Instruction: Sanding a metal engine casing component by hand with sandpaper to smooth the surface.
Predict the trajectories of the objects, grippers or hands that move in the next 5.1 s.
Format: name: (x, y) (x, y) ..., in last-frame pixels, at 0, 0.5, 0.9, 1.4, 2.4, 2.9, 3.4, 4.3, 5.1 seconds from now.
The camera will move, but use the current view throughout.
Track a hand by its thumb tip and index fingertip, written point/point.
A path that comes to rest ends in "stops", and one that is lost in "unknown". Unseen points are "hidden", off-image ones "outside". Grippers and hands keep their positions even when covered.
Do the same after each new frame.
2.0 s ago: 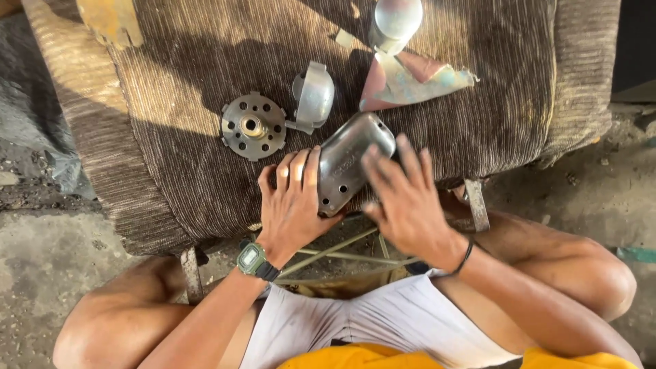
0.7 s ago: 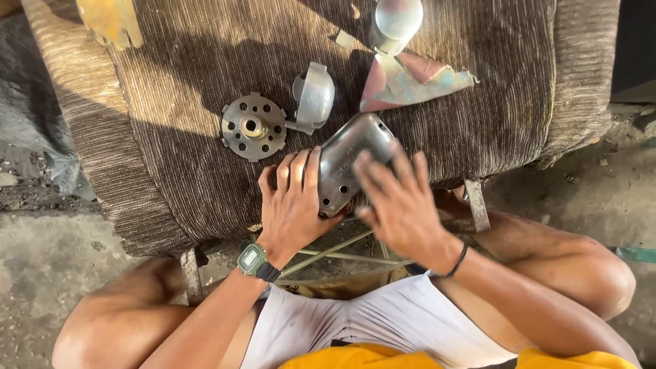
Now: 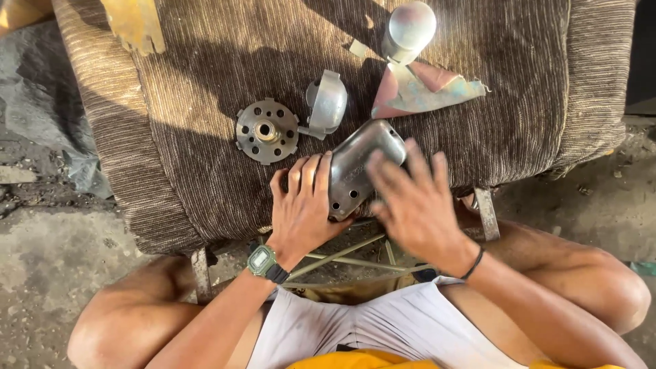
right hand: (368, 211)/(367, 169) (368, 209)/(367, 169) (369, 203)/(368, 160) (366, 211)/(365, 166) (357, 223)/(355, 170) (356, 221)/(352, 174) (357, 217)/(356, 171) (352, 220)/(350, 172) (347, 221)/(347, 175)

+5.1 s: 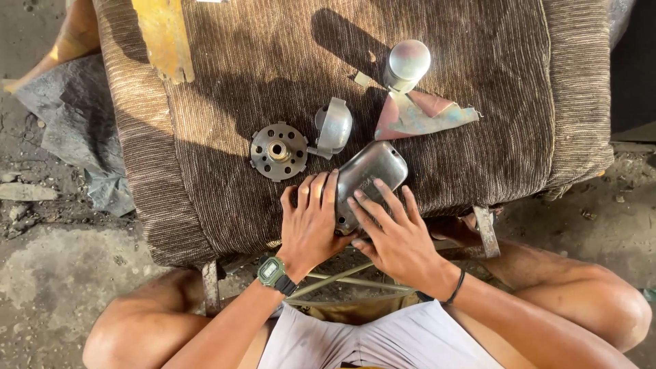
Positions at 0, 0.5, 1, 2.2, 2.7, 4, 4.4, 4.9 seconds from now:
right hand: (355, 236)/(355, 194) (361, 228)/(364, 183) (364, 222)/(367, 180) (364, 219)/(367, 179) (361, 227)/(361, 187) (356, 236)/(358, 195) (355, 239)/(354, 201) (359, 235)/(360, 197)

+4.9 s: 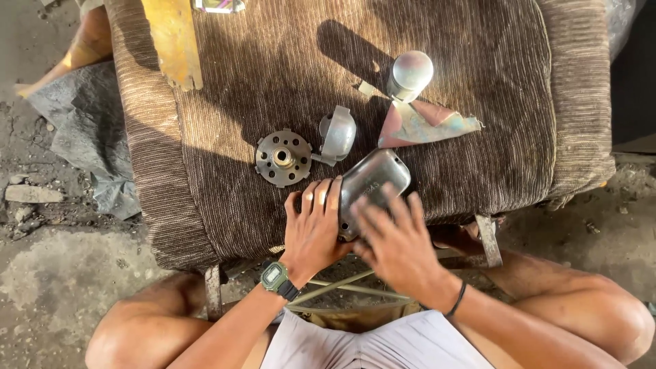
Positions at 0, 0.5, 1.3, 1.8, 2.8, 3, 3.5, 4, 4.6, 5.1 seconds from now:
right hand: (358, 239)/(360, 201) (366, 225)/(369, 186) (358, 235)/(360, 197) (351, 251)/(350, 213) (363, 230)/(365, 191) (356, 243)/(355, 206) (355, 242)/(357, 201) (365, 230)/(367, 189) stops

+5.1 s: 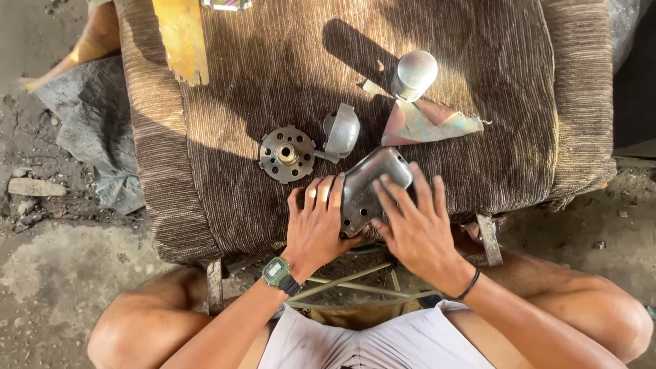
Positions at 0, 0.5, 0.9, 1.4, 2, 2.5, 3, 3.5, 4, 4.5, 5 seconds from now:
right hand: (365, 230)/(370, 189) (359, 240)/(362, 203) (366, 226)/(373, 186) (363, 232)/(366, 193) (365, 229)/(371, 188) (361, 237)/(365, 198) (357, 240)/(362, 199) (362, 233)/(370, 192) (368, 225)/(375, 185) (365, 225)/(370, 187) (353, 250)/(356, 207)

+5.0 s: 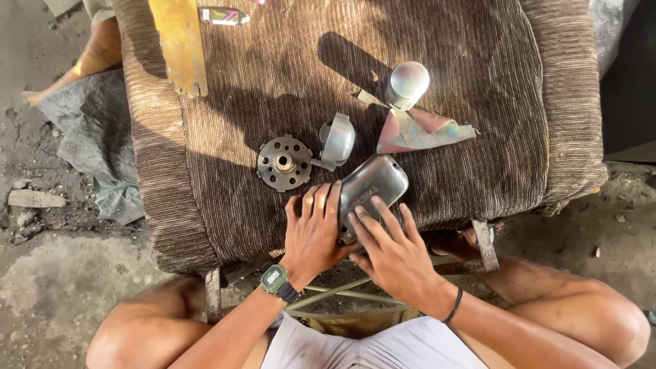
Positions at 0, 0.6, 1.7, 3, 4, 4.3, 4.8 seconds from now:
right hand: (348, 258)/(350, 215) (360, 243)/(362, 203) (360, 243)/(364, 205) (361, 233)/(368, 193) (361, 233)/(365, 194) (362, 229)/(367, 190) (358, 241)/(363, 203)

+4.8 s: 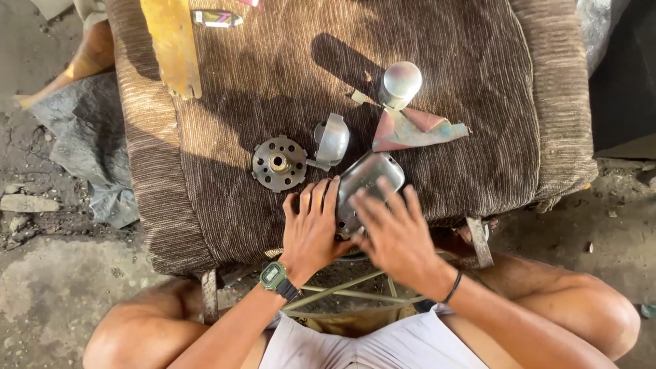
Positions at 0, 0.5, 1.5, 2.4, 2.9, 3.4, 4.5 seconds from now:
right hand: (353, 237)/(358, 199) (354, 237)/(360, 197) (366, 231)/(371, 190) (350, 238)/(355, 197) (356, 234)/(362, 192) (363, 224)/(369, 185) (365, 219)/(373, 179)

